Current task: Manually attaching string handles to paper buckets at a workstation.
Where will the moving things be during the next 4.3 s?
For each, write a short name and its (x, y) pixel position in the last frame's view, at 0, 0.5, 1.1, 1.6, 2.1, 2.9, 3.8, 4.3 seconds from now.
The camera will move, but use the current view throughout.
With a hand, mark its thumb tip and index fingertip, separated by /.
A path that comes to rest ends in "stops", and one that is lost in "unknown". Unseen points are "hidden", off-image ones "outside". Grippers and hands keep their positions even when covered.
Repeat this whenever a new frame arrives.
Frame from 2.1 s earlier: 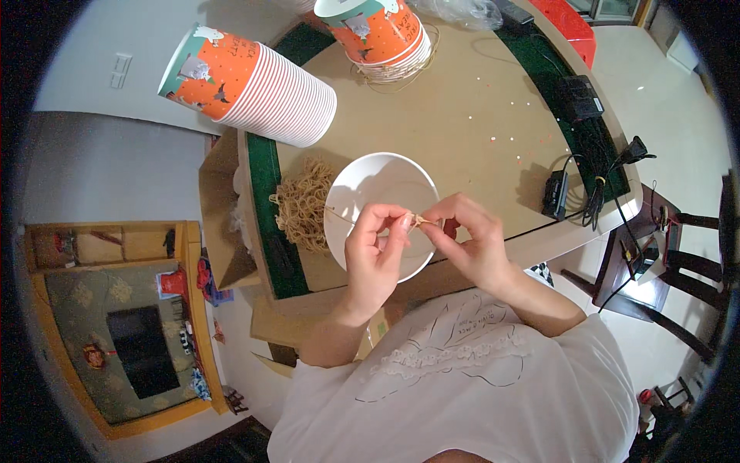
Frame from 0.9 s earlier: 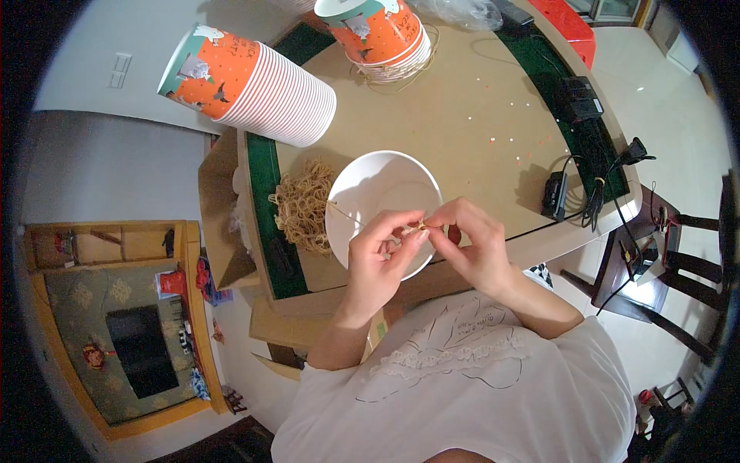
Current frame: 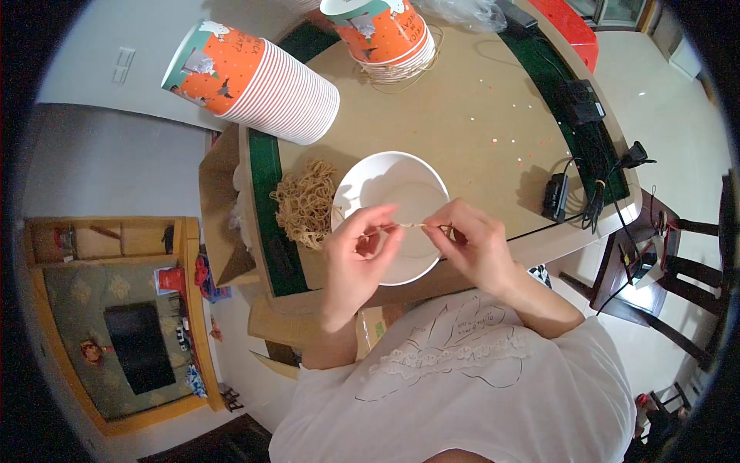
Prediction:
orange paper bucket with white interior: (391, 212) (391, 212) (390, 213) (391, 214) (387, 219) (420, 240) (433, 228) (451, 193)
piece of tan twine: (408, 226) (411, 229) (408, 230) (411, 236) (383, 220) (402, 184) hidden hidden
left hand: (396, 230)/(394, 221) (401, 236)/(400, 229) (397, 228)/(395, 225) (403, 242)/(400, 239) (365, 228)/(374, 225) (360, 196)/(371, 203) (385, 211)/(397, 206) (381, 193)/(379, 178)
right hand: (432, 232)/(435, 226) (427, 237)/(432, 231) (427, 242)/(430, 234) (439, 237)/(437, 228) (465, 228)/(462, 208) (459, 179)/(446, 168) (457, 189)/(449, 183) (471, 90)/(454, 92)

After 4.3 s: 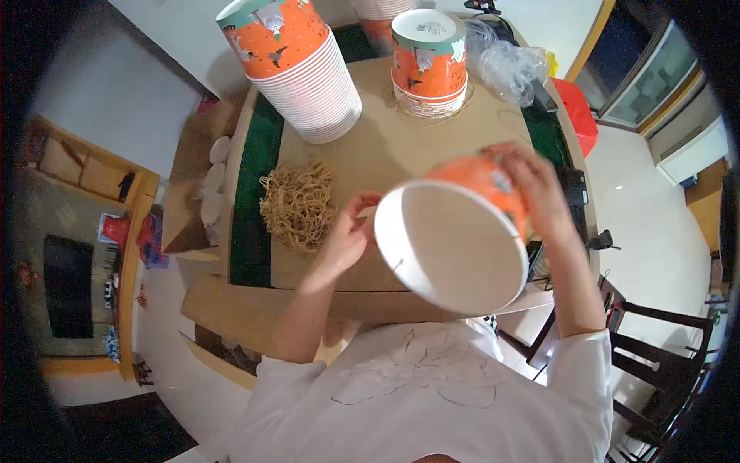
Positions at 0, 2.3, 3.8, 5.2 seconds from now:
orange paper bucket with white interior: (457, 235) (434, 68) stops
orange paper bucket with white interior: (274, 34) hidden (410, 192) (410, 192)
left hand: (385, 215)/(387, 200) (185, 58)/(189, 46) (292, 188)/(285, 193) (233, 138)/(238, 141)

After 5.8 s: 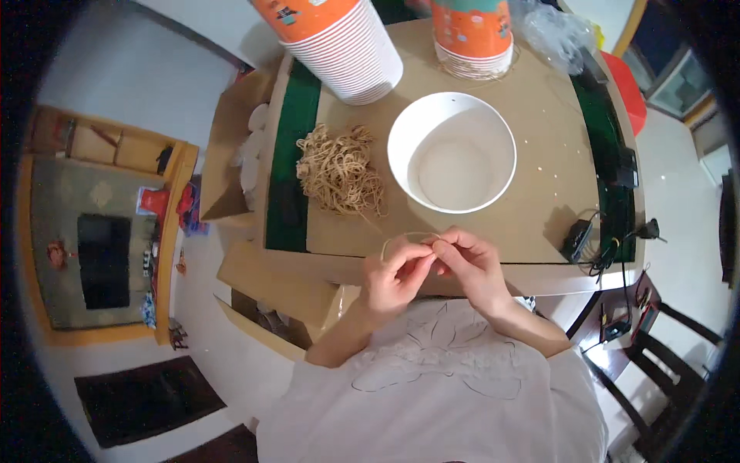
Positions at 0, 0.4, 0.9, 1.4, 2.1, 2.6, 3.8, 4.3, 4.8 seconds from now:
piece of tan twine: (414, 234) (462, 263) (465, 249) (464, 254) (464, 211) (474, 233) (479, 186) (484, 186) (490, 179)
left hand: (433, 256)/(431, 251) (443, 285)/(440, 280) (451, 251)/(457, 228) (457, 248)/(447, 256) (440, 186)/(444, 173) (461, 198)/(469, 177) (477, 169)/(480, 175) (486, 194)/(473, 192) (488, 196)/(478, 191)
right hand: (441, 245)/(426, 248) (491, 226)/(469, 232) (473, 252)/(462, 259) (463, 262)/(467, 252) (473, 195)/(476, 192) (480, 198)/(485, 195) (466, 232)/(461, 221) (495, 183)/(495, 176) (498, 176)/(493, 173)

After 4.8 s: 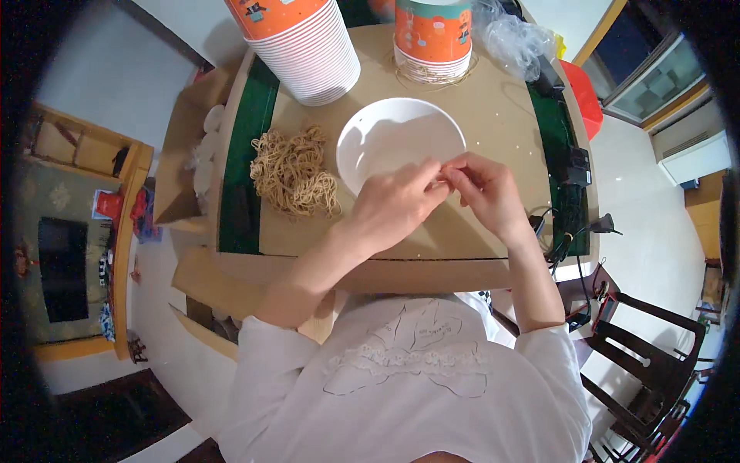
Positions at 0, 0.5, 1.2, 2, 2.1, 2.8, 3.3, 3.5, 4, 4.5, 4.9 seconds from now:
orange paper bucket with white interior: (401, 153) (403, 163) (391, 166) (393, 164) (395, 163) (402, 164) (403, 165) (408, 157) (419, 158) (396, 166) (396, 166)
piece of tan twine: (442, 177) (442, 182) (440, 188) (433, 189) (435, 188) (426, 181) (433, 196) (440, 209) (412, 177) (432, 228) (408, 236)
left hand: (439, 193)/(430, 189) (437, 191)/(436, 194) (433, 186)/(437, 189) (429, 186)/(430, 183) (429, 185)/(430, 183) (417, 173)/(415, 175) (423, 197)/(422, 195) (433, 215)/(433, 215) (369, 159)/(387, 159) (425, 244)/(429, 240) (391, 248)/(390, 246)
right hand: (449, 175)/(444, 172) (447, 189)/(446, 182) (449, 196)/(447, 180) (440, 198)/(445, 188) (440, 197)/(445, 187) (442, 194)/(443, 187) (449, 199)/(449, 195) (453, 207)/(452, 199) (459, 211)/(452, 201) (563, 394)/(551, 398) (547, 460)/(543, 462)

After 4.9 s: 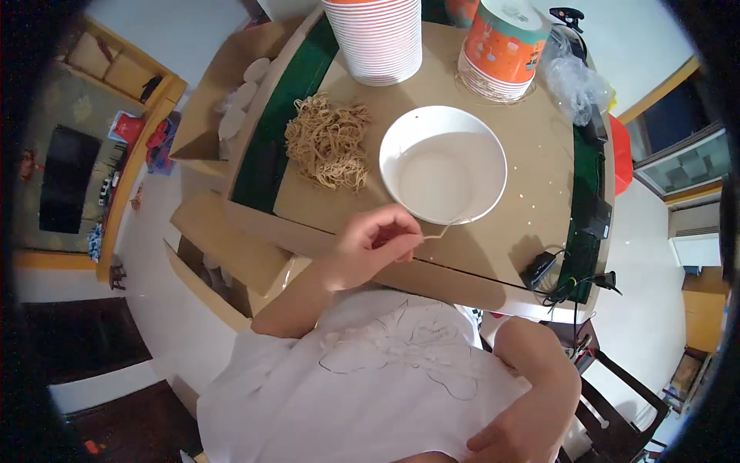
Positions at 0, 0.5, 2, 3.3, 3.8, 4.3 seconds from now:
piece of tan twine: (436, 236) (435, 227) (548, 251) (488, 229) (458, 227) (439, 235)
left hand: (416, 243)/(416, 241) (418, 226)/(422, 232) (381, 150)/(380, 157) (498, 207)/(496, 204) (456, 200)/(467, 179) (455, 215)/(462, 204)
right hand: outside (430, 287)/(425, 278) (630, 268)/(637, 254) (494, 221)/(512, 203) (488, 205)/(488, 206) (468, 211)/(469, 210)

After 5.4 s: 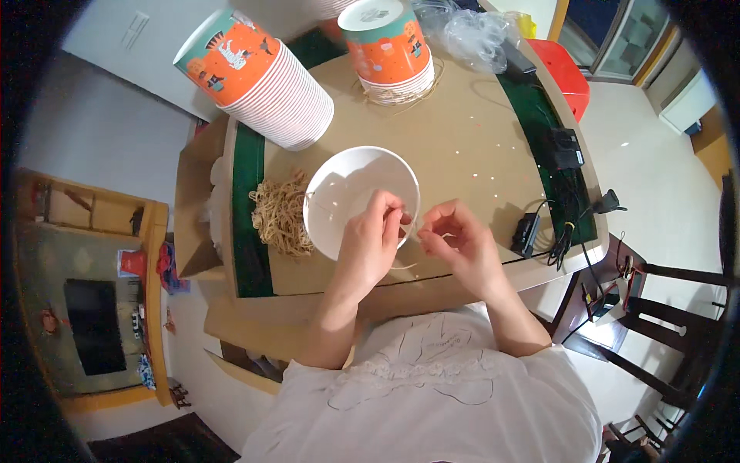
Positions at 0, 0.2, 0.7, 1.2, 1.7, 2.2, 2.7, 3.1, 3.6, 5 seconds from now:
orange paper bucket with white interior: (361, 204) (369, 204) (370, 204) (373, 186) (363, 221) (368, 214) (364, 217) (366, 214) (368, 220) (364, 221)
piece of tan twine: (412, 249) (409, 224) (407, 218) (377, 237) (401, 255) (393, 257) (415, 240) (419, 230) (415, 228) (414, 225)
left hand: (399, 211)/(397, 208) (395, 205)/(393, 201) (398, 221)/(387, 212) (399, 238)/(393, 236) (406, 238)/(406, 230) (404, 241)/(402, 240) (397, 245)/(413, 239) (412, 243)/(412, 237) (407, 222)/(412, 231) (406, 227)/(407, 222)
right hand: (427, 233)/(428, 221) (423, 220)/(421, 210) (422, 212)/(425, 207) (405, 212)/(410, 211) (424, 237)/(422, 229) (424, 224)/(423, 222) (423, 213)/(421, 215) (420, 223)/(419, 223) (423, 228)/(424, 223) (423, 233)/(424, 222)

